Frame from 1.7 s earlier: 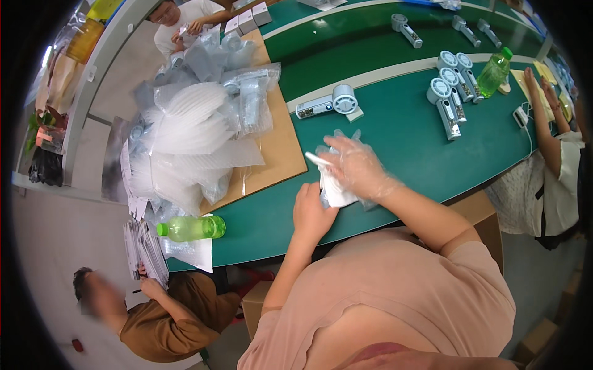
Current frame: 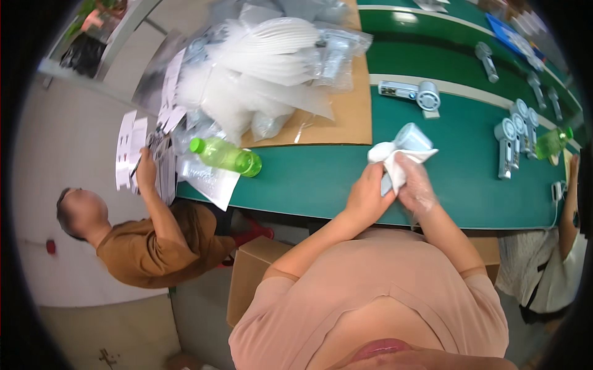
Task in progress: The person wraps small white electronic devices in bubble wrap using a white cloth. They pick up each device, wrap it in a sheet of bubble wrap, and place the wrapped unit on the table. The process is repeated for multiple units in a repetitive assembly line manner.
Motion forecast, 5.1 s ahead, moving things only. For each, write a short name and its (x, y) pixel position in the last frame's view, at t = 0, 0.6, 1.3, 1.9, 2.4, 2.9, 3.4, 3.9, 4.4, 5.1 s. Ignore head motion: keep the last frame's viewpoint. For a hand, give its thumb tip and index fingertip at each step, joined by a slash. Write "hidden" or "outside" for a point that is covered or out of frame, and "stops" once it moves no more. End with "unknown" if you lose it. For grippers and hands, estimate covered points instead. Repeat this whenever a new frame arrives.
white cloth: (398, 163) (410, 166) (434, 182) (414, 195) (407, 186) (402, 184) (414, 169) (412, 191) (449, 150) (459, 121)
light blue handheld fan: (403, 153) (423, 127) (434, 142) (387, 170) (394, 150) (386, 143) (379, 134) (396, 154) (199, 31) hidden
bubble wrap pouch: hidden hidden (340, 133) (328, 146) (368, 102) (364, 109) (349, 123) (402, 163) (202, 33) hidden
left hand: (395, 188)/(384, 170) (318, 128)/(319, 120) (376, 160)/(366, 157) (358, 156)/(357, 156) (372, 159)/(367, 150) (379, 155)/(373, 146) (391, 147)/(392, 145) (386, 123)/(384, 130) (190, 21)/(185, 22) (457, 80)/(457, 63)
right hand: (398, 155)/(389, 149) (402, 167)/(404, 150) (434, 178)/(431, 166) (405, 182)/(402, 182) (412, 168)/(400, 174) (411, 162)/(394, 165) (408, 163)/(400, 158) (428, 180)/(426, 173) (459, 139)/(451, 136) (472, 103)/(453, 100)

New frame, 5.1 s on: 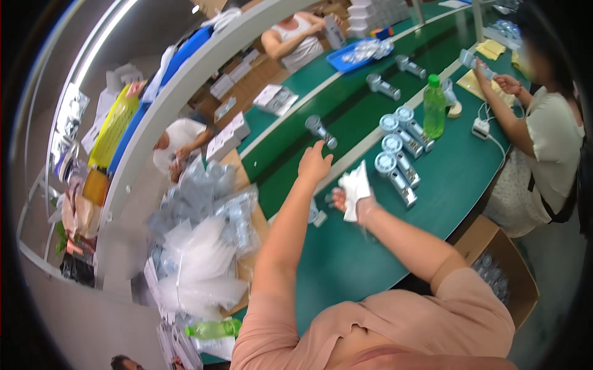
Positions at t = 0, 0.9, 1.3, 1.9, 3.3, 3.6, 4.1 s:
white cloth: (355, 191) (330, 216) (328, 231) (328, 271) (365, 254) (363, 263) (337, 281)
light blue handheld fan: (321, 131) (318, 227) (310, 245) (311, 244) (365, 222) (348, 244) (310, 281)
bubble wrap pouch: hidden hidden hidden hidden (282, 278) (280, 279) (273, 287)
left hand: (331, 160)/(322, 145) (316, 236)/(306, 216) (312, 277)/(302, 266) (314, 289)/(312, 285) (319, 285)/(310, 284) (310, 282)/(307, 283) (294, 280)/(294, 279)
right hand: (352, 168)/(339, 179) (327, 201)/(326, 189) (322, 214)/(308, 217) (318, 285)/(314, 268) (354, 256)/(352, 242) (357, 268)/(355, 255) (324, 285)/(326, 281)

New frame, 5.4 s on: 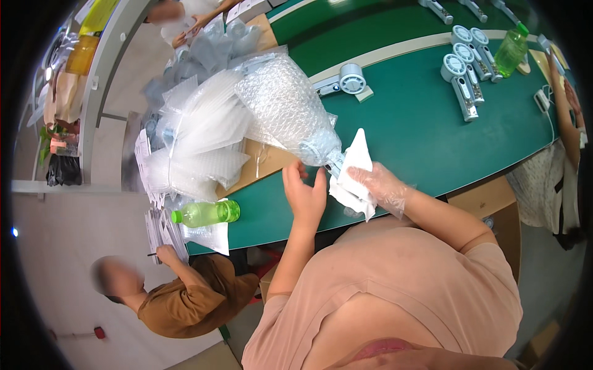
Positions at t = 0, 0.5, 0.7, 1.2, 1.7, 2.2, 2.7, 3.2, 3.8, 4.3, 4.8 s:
white cloth: (354, 178) (360, 175) (364, 177) (378, 180) (425, 113) (426, 120) (517, 88) (446, 84) (396, 106) (375, 111) (394, 121)
light blue handheld fan: (326, 154) (337, 146) (337, 146) (336, 147) (137, 96) hidden hidden hidden hidden hidden hidden
bubble wrap pouch: (301, 125) (322, 128) (317, 132) (348, 166) (134, 100) hidden hidden hidden hidden hidden hidden
bubble wrap pouch: (273, 91) (273, 132) (273, 132) (273, 132) (273, 132) (273, 132) (327, 137) (325, 139) (315, 137) stops
light blue handheld fan: (459, 85) (459, 85) (459, 85) (459, 85) (459, 85) (459, 85) (459, 85) (454, 74) (364, 140) (371, 151) (389, 121)
left hand: (314, 169)/(306, 165) (346, 167)/(342, 159) (337, 159)/(338, 154) (321, 145)/(326, 150) (113, 111)/(119, 110) (259, 94)/(253, 89) (360, 153)/(359, 152) (356, 151)/(357, 149) (374, 168)/(363, 148) (364, 176)/(351, 153) (378, 177)/(372, 160)
right hand: (347, 169)/(338, 174) (355, 159)/(346, 169) (354, 164)/(350, 176) (376, 185)/(378, 175) (430, 94)/(409, 89) (450, 94)/(423, 87) (538, 105)/(521, 83) (446, 93)/(459, 76) (416, 106)/(398, 101) (381, 111)/(371, 118) (373, 139)/(367, 119)

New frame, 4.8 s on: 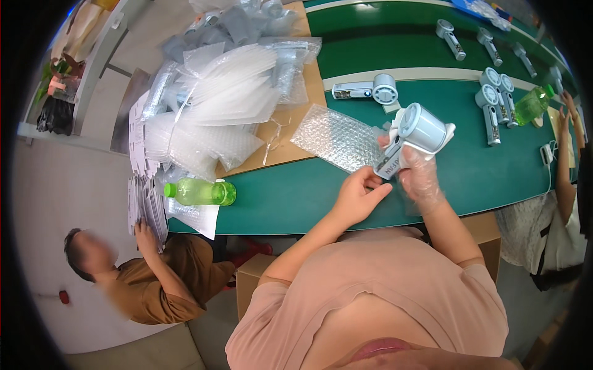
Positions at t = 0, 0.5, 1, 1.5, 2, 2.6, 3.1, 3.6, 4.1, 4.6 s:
white cloth: (417, 141) (417, 170) (478, 144) (433, 154) (467, 154) (465, 153) (429, 173) (396, 186) (390, 185) (383, 184)
bubble wrap pouch: (337, 139) (344, 141) (341, 140) (341, 140) (342, 140) (342, 140) (331, 141) (322, 141) (330, 128) (348, 97)
light blue handheld fan: (410, 139) (420, 147) (420, 147) (420, 147) (420, 147) (420, 147) (422, 145) (377, 163) (377, 153) (370, 144)
left hand: (387, 190)/(383, 172) (373, 170)/(376, 167) (373, 162)/(370, 159) (371, 160)/(368, 160) (370, 161)/(368, 160) (371, 161)/(369, 160) (360, 150)/(358, 151) (350, 144)/(351, 147) (378, 147)/(377, 145) (359, 156)/(354, 145)
right hand: (395, 152)/(390, 132) (406, 191)/(402, 171) (463, 169)/(470, 140) (433, 167)/(435, 160) (487, 153)/(473, 134) (481, 151)/(474, 138) (425, 171)/(429, 153) (391, 180)/(388, 173) (385, 176)/(383, 174) (392, 167)/(378, 162)

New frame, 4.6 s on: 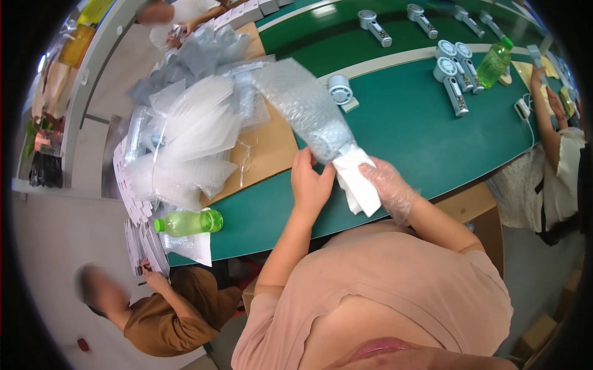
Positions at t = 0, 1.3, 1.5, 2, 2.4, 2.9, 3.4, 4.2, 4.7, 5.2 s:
white cloth: (357, 181) (386, 182) (405, 101) (387, 103) (420, 74) (382, 70) (414, 59) (372, 140) (352, 167) (379, 173)
bubble wrap pouch: (304, 106) (338, 182) (264, 108) (144, 134) hidden hidden hidden hidden hidden hidden
light blue handheld fan: (335, 146) (339, 180) (272, 112) (146, 136) hidden hidden hidden hidden hidden hidden
light blue handheld fan: (374, 28) (374, 28) (374, 28) (374, 28) (374, 28) (349, 30) (375, 51) (344, 129) (363, 134) (382, 138)
left hand: (328, 159)/(321, 151) (315, 139)/(321, 145) (223, 83)/(232, 86) (135, 131)/(131, 129) (280, 39)/(272, 26) (361, 51)/(354, 45) (350, 71)/(339, 51) (338, 169)/(329, 152) (324, 180)/(322, 177) (268, 176)/(267, 176)
right hand: (361, 163)/(348, 161) (387, 176)/(374, 164) (402, 98)/(392, 95) (394, 93)/(385, 95) (421, 69)/(401, 60) (403, 66)/(386, 63) (438, 60)/(417, 43) (370, 114)/(352, 110) (346, 174)/(342, 158) (367, 178)/(363, 159)

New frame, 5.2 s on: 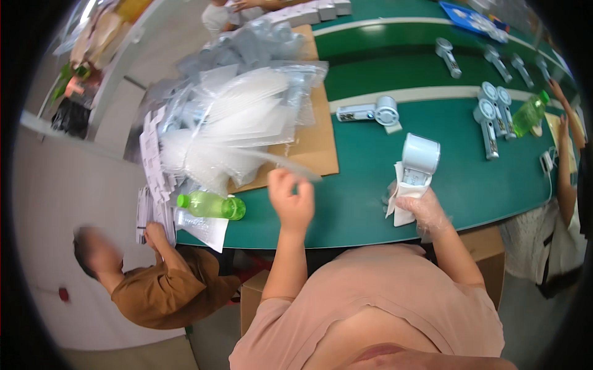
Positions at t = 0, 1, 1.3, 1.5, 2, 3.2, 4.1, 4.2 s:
white cloth: (406, 197) (389, 215) (389, 217) (389, 206) (375, 193) (423, 167) (447, 114) (445, 115)
light blue handheld fan: (417, 165) (365, 191) (369, 191) (372, 171) (372, 161) (376, 178) hidden hidden
bubble wrap pouch: (273, 162) (309, 172) (318, 167) (340, 137) (359, 139) (376, 179) hidden hidden
left hand: (300, 179)/(299, 180) (338, 178)/(341, 180) (366, 190)/(366, 187) (367, 192)/(365, 191) (371, 180)/(369, 172) (348, 141)/(355, 147) (329, 67)/(322, 49) (355, 75)/(352, 56)
right hand: (394, 201)/(393, 181) (376, 208)/(371, 199) (374, 205)/(372, 200) (383, 192)/(376, 191) (376, 172)/(360, 178) (416, 171)/(413, 151) (457, 106)/(442, 103) (456, 107)/(441, 102)

